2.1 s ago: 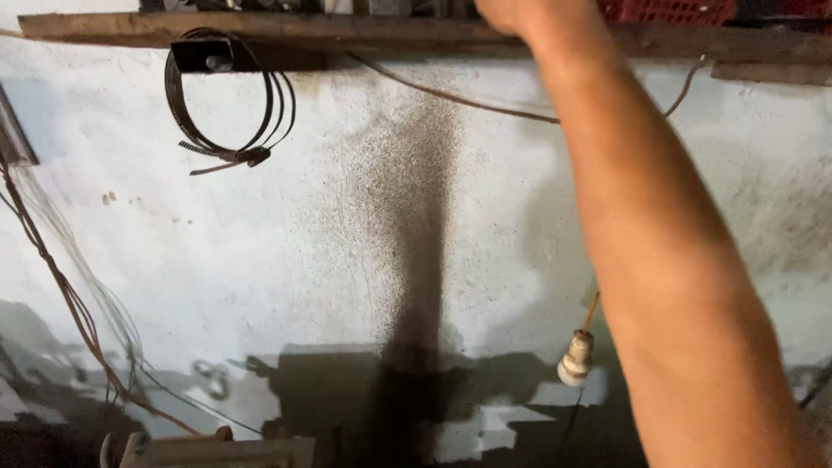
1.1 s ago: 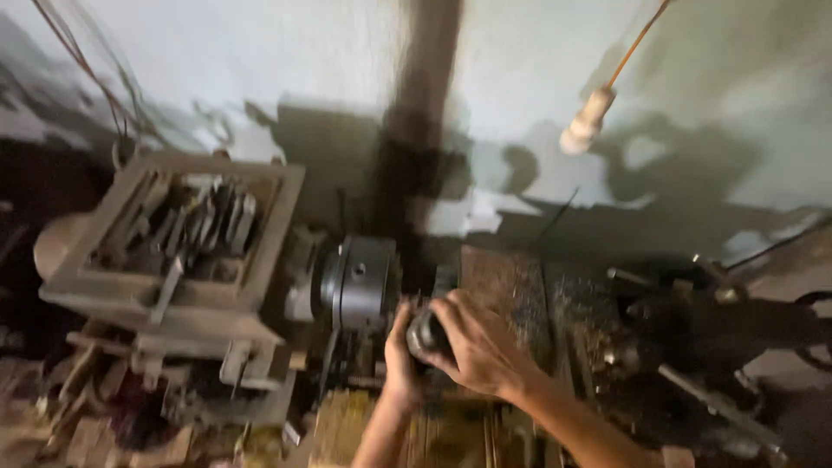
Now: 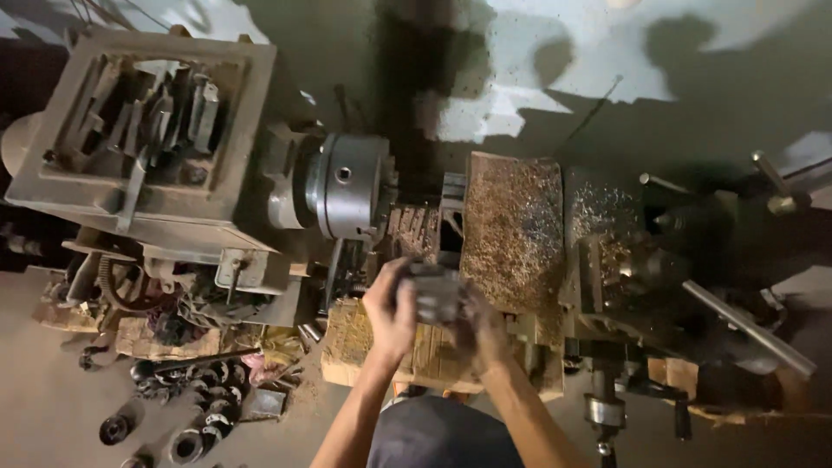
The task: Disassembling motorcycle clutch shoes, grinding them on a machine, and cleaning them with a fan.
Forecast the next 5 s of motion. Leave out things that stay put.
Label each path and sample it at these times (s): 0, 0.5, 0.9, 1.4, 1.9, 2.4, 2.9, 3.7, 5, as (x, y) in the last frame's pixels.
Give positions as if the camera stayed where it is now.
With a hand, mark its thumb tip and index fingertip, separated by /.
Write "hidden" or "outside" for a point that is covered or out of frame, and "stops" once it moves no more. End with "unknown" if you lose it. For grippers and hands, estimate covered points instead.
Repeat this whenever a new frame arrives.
round dark metal flanged fixture: (455, 302) (461, 307) (458, 310) (464, 307) (470, 303) (483, 304) (471, 313) (465, 265) hidden
cylindrical steel hub: (426, 294) (435, 301) (398, 302) (433, 314) (424, 314) (432, 301) (441, 315) (435, 267) hidden
left hand: (414, 279)/(419, 260) (413, 288)/(427, 268) (362, 280)/(387, 279) (409, 300)/(432, 296) (405, 280)/(425, 293) (404, 284)/(427, 283) (437, 297)/(439, 292) (428, 250)/(429, 247) unknown
right hand: (467, 279)/(450, 278) (467, 290)/(453, 288) (478, 307)/(465, 297) (445, 309)/(433, 297) (454, 301)/(458, 295) (466, 327)/(463, 283) (460, 334)/(464, 289) (451, 279)/(463, 245) unknown

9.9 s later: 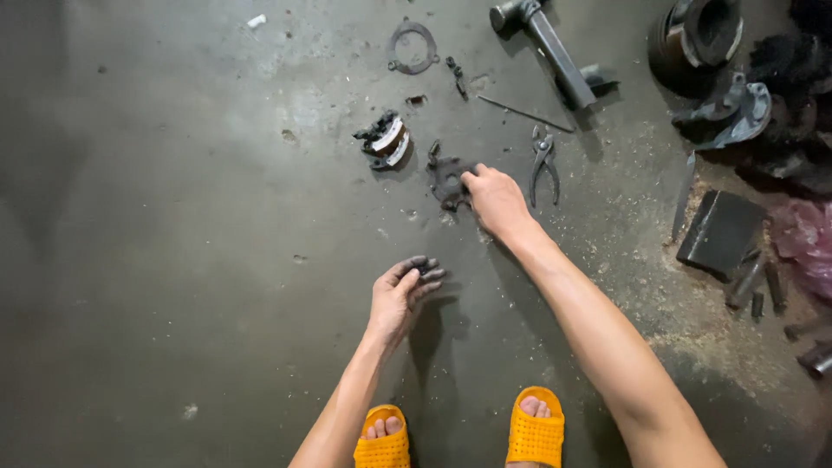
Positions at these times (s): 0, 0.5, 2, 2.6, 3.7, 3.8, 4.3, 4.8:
dark clutch backing plate with pins: (452, 183) (461, 185) (453, 181) (447, 164) (449, 164) (450, 165) (442, 163) (456, 163)
curved clutch shoe: (380, 130) (380, 130) (380, 130) (380, 130) (377, 129) (360, 121) (382, 179) (450, 177)
small black rubber dampers: (422, 269) (471, 239) (428, 218) (424, 204) hidden hidden hidden hidden
left hand: (415, 271)/(422, 260) (461, 237)/(465, 226) (421, 213)/(424, 209) (420, 207)/(422, 200) (357, 128)/(359, 121) (344, 125)/(348, 119) (381, 171)/(386, 165) (440, 151)/(446, 148)
right hand: (474, 193)/(470, 187) (479, 252)/(478, 241) (459, 170)/(458, 152) (429, 205)/(426, 187) (433, 189)/(433, 176) (435, 187)/(435, 174) (442, 162)/(442, 148) (479, 148)/(482, 142)

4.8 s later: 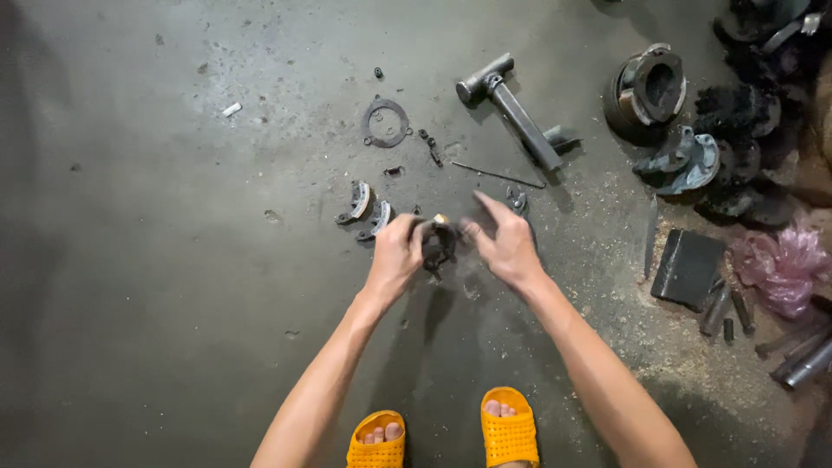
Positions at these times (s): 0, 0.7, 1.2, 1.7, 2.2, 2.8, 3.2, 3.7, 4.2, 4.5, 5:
dark clutch backing plate with pins: (439, 243) (428, 223) (429, 210) (430, 219) (427, 219) (427, 218) (426, 208) (424, 207) (417, 217) stops
curved clutch shoe: (378, 220) (378, 220) (378, 220) (378, 221) (415, 261) (407, 245) (400, 234) (354, 232) (354, 232) (354, 232) (384, 218)
curved clutch shoe: (356, 203) (356, 203) (356, 203) (356, 203) (356, 203) (356, 203) (356, 203) (347, 197) (379, 217) (411, 226) (427, 188)
left hand: (423, 228)/(428, 224) (421, 253)/(422, 245) (410, 237)/(415, 222) (372, 247)/(360, 229) (415, 256)/(419, 261) (426, 268)/(430, 248) (399, 257)/(401, 233) (367, 228)/(350, 205) (368, 221)/(379, 219) (422, 235)/(421, 232) (396, 237)/(388, 213)
right hand: (460, 224)/(462, 215) (460, 230)/(457, 219) (459, 225)/(458, 215) (454, 234)/(457, 225) (429, 262)/(424, 249) (445, 202)/(443, 191) (454, 205)/(454, 195) (446, 227)/(455, 216) (418, 229)/(413, 188) (433, 242)/(424, 215) (435, 200)/(432, 190)

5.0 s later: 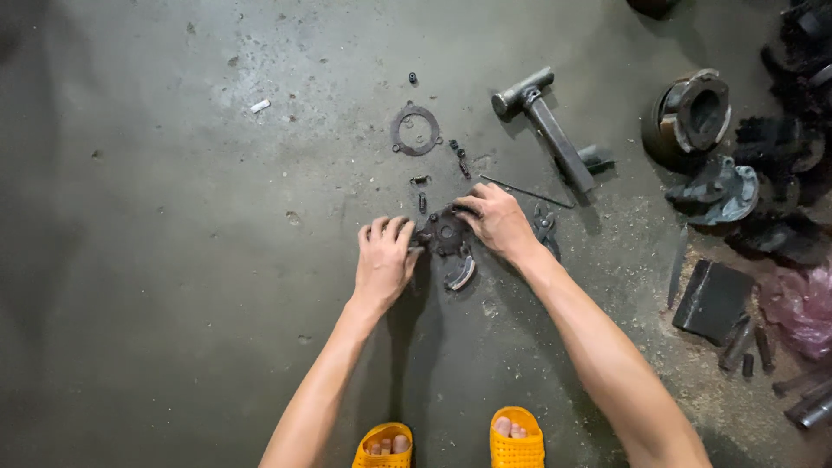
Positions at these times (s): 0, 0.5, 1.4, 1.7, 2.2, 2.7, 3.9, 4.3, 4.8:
dark clutch backing plate with pins: (447, 233) (442, 246) (451, 248) (451, 248) (446, 255) (446, 248) (442, 247) (437, 256) (438, 254)
curved clutch shoe: (463, 273) (463, 273) (463, 273) (463, 273) (463, 273) (463, 273) (463, 273) (463, 273) (451, 290)
curved clutch shoe: (417, 239) (412, 246) (387, 245) (387, 245) (387, 245) (387, 245) (414, 248) (407, 240) (416, 238)
curved clutch shoe: (463, 211) (461, 223) (427, 257) (448, 245) (452, 246) (437, 234) (462, 218) (458, 220) (467, 226)
metal pliers: (545, 230) (545, 230) (540, 222) (540, 224) (482, 232) (547, 212) (556, 222) stops
left hand: (417, 250)/(412, 225) (405, 258)/(410, 242) (430, 242)/(439, 244) (460, 255)/(457, 238) (462, 268)/(466, 250) (437, 239)/(438, 224) (397, 257)/(411, 246) (403, 260)/(401, 222) (417, 270)/(413, 227)
right hand: (461, 216)/(458, 205) (458, 231)/(459, 219) (530, 223)/(553, 216) (527, 232)/(534, 217) (498, 241)/(495, 242) (547, 218)/(551, 218) (467, 228)/(456, 221) (455, 227)/(448, 225) (459, 294)/(460, 287)

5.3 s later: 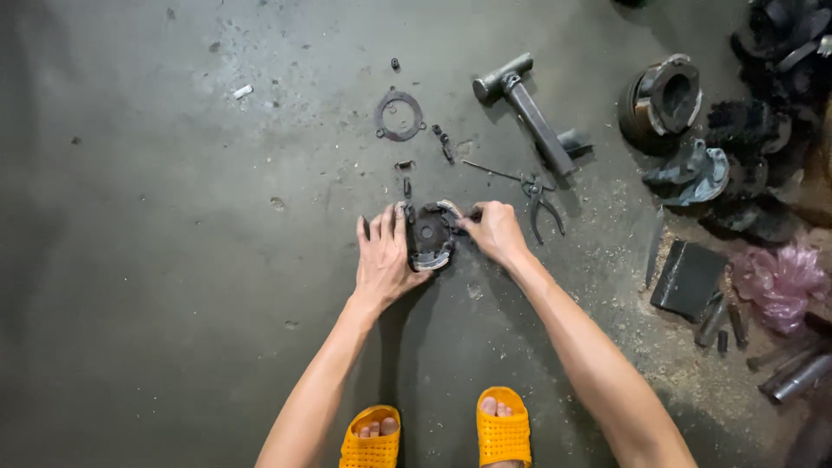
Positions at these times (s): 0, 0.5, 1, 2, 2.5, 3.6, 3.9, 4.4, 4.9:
dark clutch backing plate with pins: (429, 231) (431, 232) (426, 233) (416, 262) (427, 261) (436, 241) (447, 260) (434, 241) (446, 247)
curved clutch shoe: (433, 260) (435, 259) (426, 265) (434, 283) (444, 278) (449, 263) (457, 285) (446, 264) (428, 265)
curved clutch shoe: (450, 212) (450, 213) (446, 212) (425, 236) (437, 239) (443, 218) (461, 240) (439, 215) (430, 231)
left hand: (425, 275)/(398, 211) (432, 271)/(402, 211) (369, 269)/(373, 235) (454, 309)/(411, 217) (455, 302)/(432, 221) (461, 298)/(434, 200) (453, 289)/(455, 216) (455, 286)/(434, 194) (422, 287)/(406, 216)
right hand: (461, 222)/(470, 223) (459, 220)/(468, 229) (437, 274)/(403, 212) (432, 297)/(432, 219) (435, 291)/(436, 221) (442, 291)/(445, 199) (490, 222)/(459, 191) (438, 290)/(441, 196) (426, 282)/(438, 215)

